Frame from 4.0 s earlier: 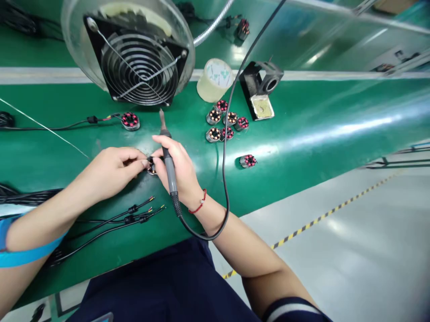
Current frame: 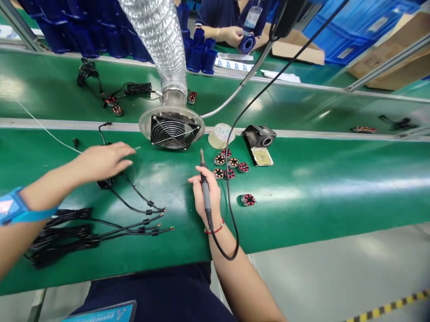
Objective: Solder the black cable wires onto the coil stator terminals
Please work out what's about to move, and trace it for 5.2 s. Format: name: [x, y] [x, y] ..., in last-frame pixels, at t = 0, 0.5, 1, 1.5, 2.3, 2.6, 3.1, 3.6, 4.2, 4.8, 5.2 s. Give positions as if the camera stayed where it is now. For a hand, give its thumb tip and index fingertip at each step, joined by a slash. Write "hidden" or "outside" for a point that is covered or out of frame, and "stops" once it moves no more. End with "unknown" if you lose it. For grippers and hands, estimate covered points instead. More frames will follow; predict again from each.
soldering iron: [206, 191] [210, 192] [234, 195] [201, 191] [179, 194] [182, 194] [182, 193] [178, 195] [178, 195] [186, 193] [189, 192]
copper coil stator: [219, 174] [219, 174] [219, 174] [191, 185] [169, 191] [171, 188] [172, 188] [169, 192] [168, 192] [173, 189] [176, 188]
black power cable: [106, 182] [83, 202] [82, 192] [73, 190] [75, 190] [82, 190] [86, 191] [86, 191] [86, 191] [86, 191] [82, 189]
thin solder wire: [50, 134] [87, 182] [90, 158] [94, 152] [97, 150] [102, 151] [101, 155] [107, 154] [107, 157] [101, 160] [105, 149]
left hand: [129, 167]/[132, 160] [91, 185]/[83, 190] [154, 184]/[147, 194] [161, 186]/[157, 193] [165, 179]/[161, 186] [167, 189]/[158, 194] [160, 174]/[159, 177] [165, 190]/[159, 190] [164, 185]/[160, 188] [166, 184]/[158, 189] [155, 199]/[149, 202]
right hand: [196, 180]/[193, 170] [200, 181]/[197, 171] [226, 189]/[222, 174] [195, 186]/[188, 174] [170, 199]/[167, 179] [171, 196]/[170, 177] [173, 194]/[171, 175] [169, 198]/[163, 178] [169, 198]/[163, 180] [176, 197]/[175, 176] [180, 193]/[177, 174]

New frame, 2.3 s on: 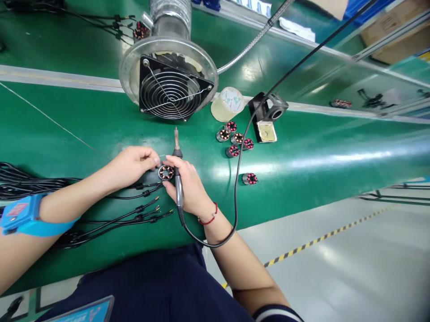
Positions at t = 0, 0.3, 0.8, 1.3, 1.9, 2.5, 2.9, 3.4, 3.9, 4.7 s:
soldering iron: [178, 176] [182, 175] [182, 174] [178, 177] [178, 178] [187, 175] [192, 174] [190, 178] [187, 180] [183, 180]
copper coil stator: [166, 173] [169, 170] [170, 169] [167, 174] [165, 175] [172, 172] [176, 170] [171, 171] hidden hidden
black power cable: [24, 182] [35, 181] [42, 182] [42, 182] [42, 182] [42, 182] [33, 180] [25, 176] [29, 175] [37, 173]
thin solder wire: [47, 116] [58, 118] [58, 125] [68, 123] [69, 128] [59, 134] [63, 115] [53, 132] [54, 123] [52, 142]
left hand: [160, 158]/[155, 167] [164, 171]/[152, 177] [154, 153]/[151, 156] [162, 172]/[153, 172] [160, 167]/[154, 170] [162, 165]/[152, 171] [149, 183]/[141, 186] [152, 181]/[144, 184] [158, 171]/[154, 178] [159, 178]/[154, 182]
right hand: [168, 182]/[163, 159] [168, 178]/[166, 156] [170, 176]/[167, 154] [167, 181]/[158, 158] [167, 181]/[159, 161] [175, 179]/[175, 155] [180, 175]/[177, 153] [174, 175]/[174, 152] [165, 174]/[173, 150] [164, 176]/[170, 152]

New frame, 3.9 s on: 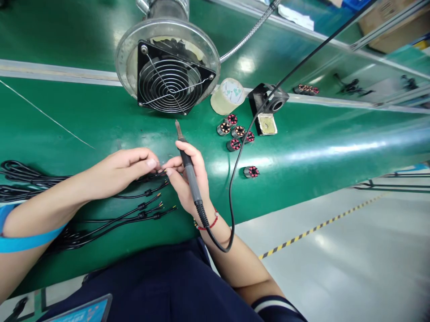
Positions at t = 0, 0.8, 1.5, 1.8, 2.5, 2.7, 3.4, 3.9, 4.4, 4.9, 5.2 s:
soldering iron: [190, 174] [186, 175] [212, 178] [215, 194] [216, 190] [215, 186] [183, 167] [179, 167] [185, 170] [184, 170] [192, 171]
black power cable: [24, 173] [32, 171] [59, 174] [69, 174] [86, 175] [86, 175] [83, 176] [74, 179] [71, 180] [74, 179] [77, 179]
thin solder wire: [47, 117] [46, 138] [67, 136] [79, 134] [94, 142] [95, 142] [92, 141] [86, 142] [87, 131] [87, 139] [88, 142]
left hand: [160, 166]/[156, 174] [162, 174]/[156, 178] [157, 163]/[155, 167] [158, 161]/[157, 166] [159, 159]/[157, 164] [159, 159]/[158, 165] [158, 159]/[158, 165] [156, 161]/[155, 161] [161, 163]/[159, 169] stops
right hand: [168, 170]/[175, 144] [167, 172]/[172, 146] [192, 166]/[193, 149] [194, 183]/[197, 178] [193, 182]/[198, 175] [197, 178]/[200, 169] [172, 159]/[168, 140] [169, 165]/[165, 145] [169, 164]/[169, 144] [171, 162]/[166, 145] [180, 163]/[176, 144]

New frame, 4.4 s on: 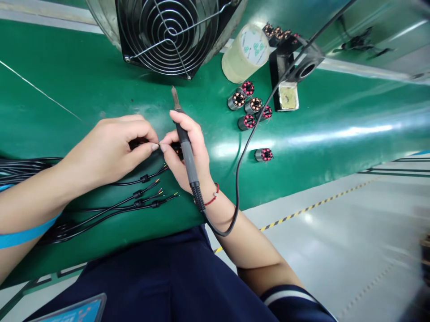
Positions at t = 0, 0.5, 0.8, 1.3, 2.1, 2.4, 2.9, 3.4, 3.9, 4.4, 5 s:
soldering iron: [187, 152] [186, 152] [197, 153] [230, 191] [186, 150] [212, 167] [228, 191] [228, 191] [228, 187] [221, 172] [185, 158]
black power cable: [17, 165] [26, 164] [30, 164] [54, 161] [47, 161] [49, 161] [70, 156] [78, 155] [80, 154] [76, 155] [51, 164]
thin solder wire: [40, 91] [45, 106] [48, 110] [70, 121] [63, 119] [63, 120] [84, 125] [89, 126] [91, 126] [88, 126] [67, 126]
right hand: [167, 144]/[167, 117] [169, 142]/[163, 118] [181, 142]/[176, 117] [201, 177]/[205, 171] [174, 138]/[161, 120] [188, 146]/[181, 125] [199, 175]/[204, 168] [198, 177]/[204, 164] [199, 176]/[205, 156] [197, 152]/[194, 136] [171, 147]/[164, 124]

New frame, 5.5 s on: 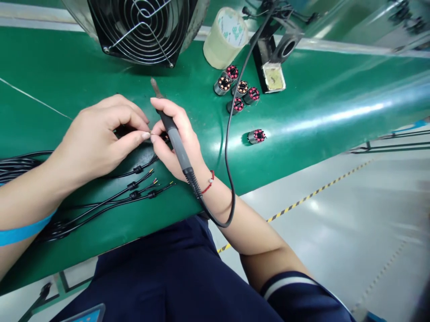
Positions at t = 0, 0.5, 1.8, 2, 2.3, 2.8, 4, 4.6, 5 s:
soldering iron: [176, 140] [178, 141] [211, 148] [216, 163] [224, 164] [221, 164] [188, 141] [173, 139] [172, 140]
copper coil stator: [164, 139] hidden [161, 130] [161, 130] [161, 130] [161, 130] [159, 128] [157, 129] [160, 134]
black power cable: [17, 162] [4, 166] [39, 155] [49, 152] [69, 148] [76, 148] [61, 151] [41, 157] [20, 156]
thin solder wire: [36, 99] [27, 93] [44, 118] [50, 118] [65, 125] [71, 127] [59, 123] [45, 119] [25, 121]
left hand: [149, 131]/[147, 136] [147, 133]/[147, 140] [146, 134]/[143, 143] [146, 134]/[144, 143] [147, 132]/[145, 142] [146, 133]/[145, 142] [143, 132]/[144, 139] [143, 138]/[143, 129] [140, 132]/[135, 139]
right hand: [153, 136]/[147, 106] [159, 134]/[148, 108] [184, 134]/[176, 112] [194, 152]/[192, 142] [195, 154]/[192, 150] [191, 157]/[189, 146] [167, 131]/[148, 113] [162, 130]/[143, 108] [160, 137]/[147, 108]

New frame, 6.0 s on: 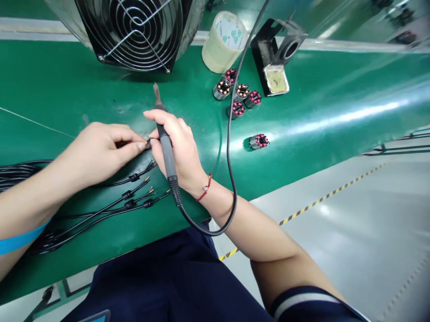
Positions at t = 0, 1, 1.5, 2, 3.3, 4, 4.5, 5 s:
soldering iron: [167, 150] [177, 153] [174, 153] [166, 164] [190, 127] [191, 144] [243, 142] [225, 106]
copper coil stator: [152, 143] [168, 143] [124, 105] stops
black power cable: [17, 170] [33, 176] outside outside stops
thin solder wire: [37, 123] outside hidden hidden hidden hidden outside outside
left hand: [145, 146]/[145, 153] outside [43, 109]/[47, 113] [124, 91]/[147, 127] unknown
right hand: [154, 139]/[139, 117] [163, 148]/[160, 121] [157, 151]/[145, 122] [149, 155]/[128, 131] [187, 117]/[173, 93] [182, 126]/[166, 107] [226, 115]/[219, 92] [222, 101]/[213, 84]

